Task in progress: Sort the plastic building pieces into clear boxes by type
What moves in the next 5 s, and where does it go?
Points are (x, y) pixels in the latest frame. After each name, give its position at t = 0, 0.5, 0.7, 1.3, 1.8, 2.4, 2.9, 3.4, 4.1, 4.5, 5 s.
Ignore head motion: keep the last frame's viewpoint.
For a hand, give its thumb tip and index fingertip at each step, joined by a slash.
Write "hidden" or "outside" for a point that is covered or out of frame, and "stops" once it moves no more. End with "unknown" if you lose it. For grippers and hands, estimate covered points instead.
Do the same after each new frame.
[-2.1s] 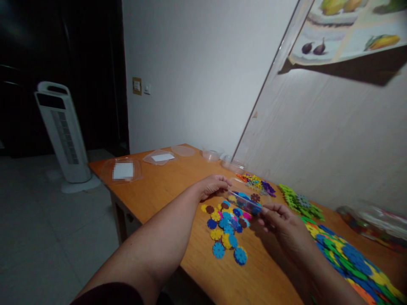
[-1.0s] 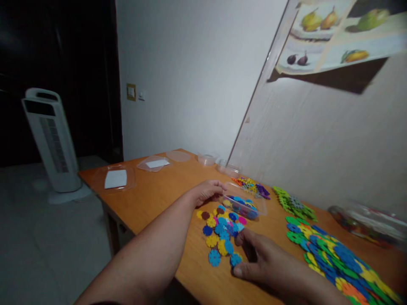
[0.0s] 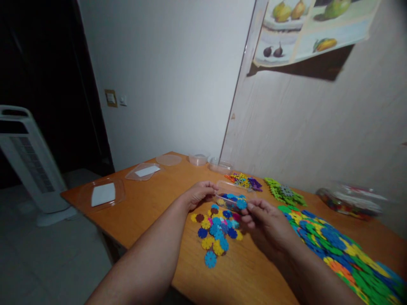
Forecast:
right hand: (248, 206)/(248, 212) (234, 234)/(238, 233) (233, 225)/(240, 228) (236, 230)/(240, 228) (240, 241)/(241, 234) (237, 221)/(237, 217) (240, 229)/(239, 226) (241, 233)/(244, 231) (243, 235)/(246, 233) (247, 230)/(247, 230) (247, 237)/(247, 233)

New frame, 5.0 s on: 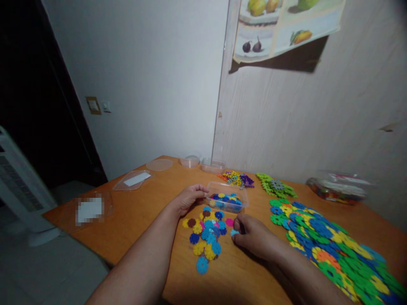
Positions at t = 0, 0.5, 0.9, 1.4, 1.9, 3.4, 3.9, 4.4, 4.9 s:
pink gear disc: (230, 223) (230, 223) (228, 223) (233, 227) (231, 195) stops
right hand: (239, 237)/(240, 233) (237, 225)/(240, 224) (234, 221)/(235, 224) (232, 229)/(235, 227) unknown

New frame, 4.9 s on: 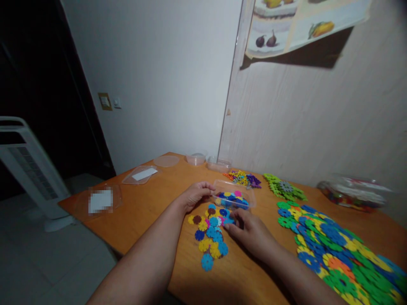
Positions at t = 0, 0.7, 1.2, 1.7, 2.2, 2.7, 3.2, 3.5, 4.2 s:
pink gear disc: hidden (226, 223) (226, 222) (236, 213) (246, 205) (246, 205) (246, 205) (246, 205) hidden
right hand: (229, 224)/(234, 225) (236, 218)/(241, 225) (229, 224)/(229, 221) (242, 204)/(242, 196) (229, 223)/(229, 223) unknown

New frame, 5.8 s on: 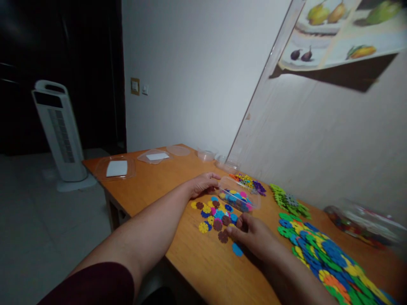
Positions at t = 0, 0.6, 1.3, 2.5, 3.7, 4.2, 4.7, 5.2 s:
yellow gear disc: (231, 229) (231, 229) (239, 233) hidden hidden hidden hidden hidden

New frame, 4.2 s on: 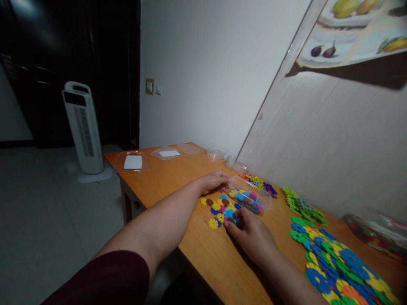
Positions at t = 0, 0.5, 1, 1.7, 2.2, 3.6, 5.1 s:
light blue gear disc: (247, 248) (247, 248) (247, 248) (253, 206) hidden hidden hidden
left hand: (234, 183)/(230, 183) (233, 182)/(230, 183) (234, 183)/(230, 183) (235, 183)/(231, 183) (234, 183)/(231, 184) (238, 186)/(233, 187) (231, 209)/(231, 210)
right hand: (229, 222)/(235, 225) (241, 214)/(242, 226) unknown

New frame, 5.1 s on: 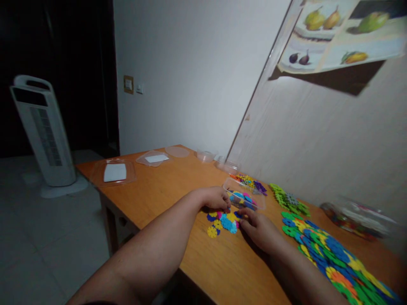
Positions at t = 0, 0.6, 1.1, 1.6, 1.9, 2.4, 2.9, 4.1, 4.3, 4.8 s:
dark blue gear disc: (238, 214) (243, 222) hidden hidden hidden hidden hidden hidden hidden hidden
white gear disc: hidden hidden hidden (235, 230) (235, 230) (235, 230) (234, 227) (235, 255) (234, 253) (241, 238)
left hand: (228, 213)/(227, 214) (233, 213)/(231, 212) (231, 194)/(227, 195) (230, 197)/(224, 197) (227, 199)/(223, 198) (226, 199)/(224, 199) (225, 201)/(223, 200) (226, 201)/(222, 201) (225, 201)/(223, 201) (221, 197)/(217, 198)
right hand: (241, 221)/(236, 215) (245, 220)/(245, 228) (246, 223)/(249, 224) (242, 230)/(244, 226) (238, 228)/(237, 224) (241, 215)/(243, 223) (237, 228)/(241, 228) (238, 258)/(240, 251) (239, 260)/(239, 249) (243, 238)/(247, 235)

